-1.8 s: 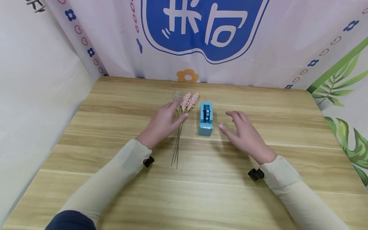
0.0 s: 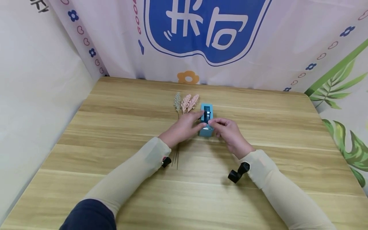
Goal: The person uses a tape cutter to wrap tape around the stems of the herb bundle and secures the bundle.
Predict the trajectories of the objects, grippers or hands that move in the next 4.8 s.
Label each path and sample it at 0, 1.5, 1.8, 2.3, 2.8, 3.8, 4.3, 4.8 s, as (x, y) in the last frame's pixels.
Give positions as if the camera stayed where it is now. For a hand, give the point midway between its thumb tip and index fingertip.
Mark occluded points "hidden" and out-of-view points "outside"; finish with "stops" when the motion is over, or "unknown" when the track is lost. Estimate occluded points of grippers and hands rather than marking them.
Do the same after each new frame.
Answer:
clear adhesive tape strip: (208, 123) (208, 126) (208, 128) (209, 130) (209, 131) (209, 134) stops
right hand: (204, 122) (203, 127) (203, 130) (203, 134) (203, 135) (202, 139) (202, 142) (202, 145)

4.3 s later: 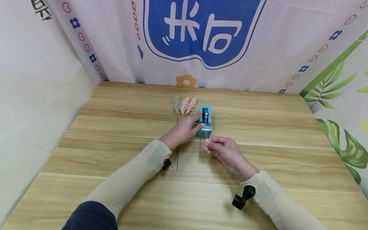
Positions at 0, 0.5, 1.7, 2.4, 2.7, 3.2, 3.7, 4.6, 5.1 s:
bundle of pink and green herb sprigs: (183, 113) (183, 113) (183, 113) (183, 113) (183, 113) (183, 116) (183, 116) (182, 108) (179, 104)
clear adhesive tape strip: (207, 135) (207, 137) (207, 141) stops
left hand: (199, 118) (199, 118) (199, 118) (199, 117) (184, 117) (174, 133) (171, 132) (161, 118) (155, 118)
right hand: (201, 142) (201, 145) (200, 151) (200, 155) stops

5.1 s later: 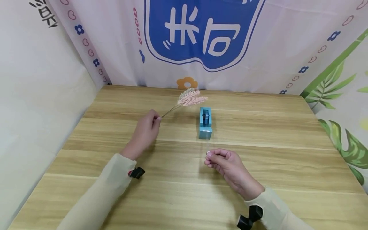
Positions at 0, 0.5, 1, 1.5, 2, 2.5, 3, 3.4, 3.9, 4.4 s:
bundle of pink and green herb sprigs: (179, 105) (171, 117) (173, 136) (182, 148) (201, 150) (226, 141) (232, 141) (236, 141) stops
left hand: (156, 119) (142, 134) (139, 146) (148, 153) (168, 152) (187, 149) (197, 146) (202, 145) stops
right hand: (202, 155) (204, 154) (207, 149) (207, 146) (207, 145) (203, 146) (204, 149) (204, 150) stops

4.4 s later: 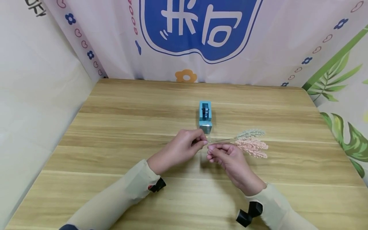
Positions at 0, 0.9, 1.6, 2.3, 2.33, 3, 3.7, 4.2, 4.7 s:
bundle of pink and green herb sprigs: (236, 141) (235, 141) (236, 143) (245, 143) stops

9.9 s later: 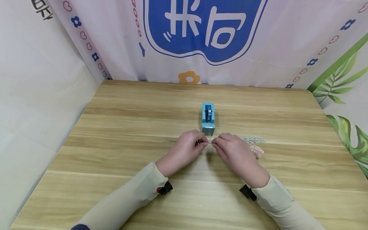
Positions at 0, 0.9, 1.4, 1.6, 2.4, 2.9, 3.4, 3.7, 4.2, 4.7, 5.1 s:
bundle of pink and green herb sprigs: (249, 145) (247, 143) (249, 144) (250, 148) (249, 144) (245, 138) (248, 143) (247, 142) (245, 138) stops
left hand: (202, 144) (202, 144) (202, 143) (202, 142) (201, 141) (202, 139) (202, 139) (202, 137) stops
right hand: (207, 145) (208, 144) (207, 144) (207, 143) (206, 141) (207, 141) (207, 139) stops

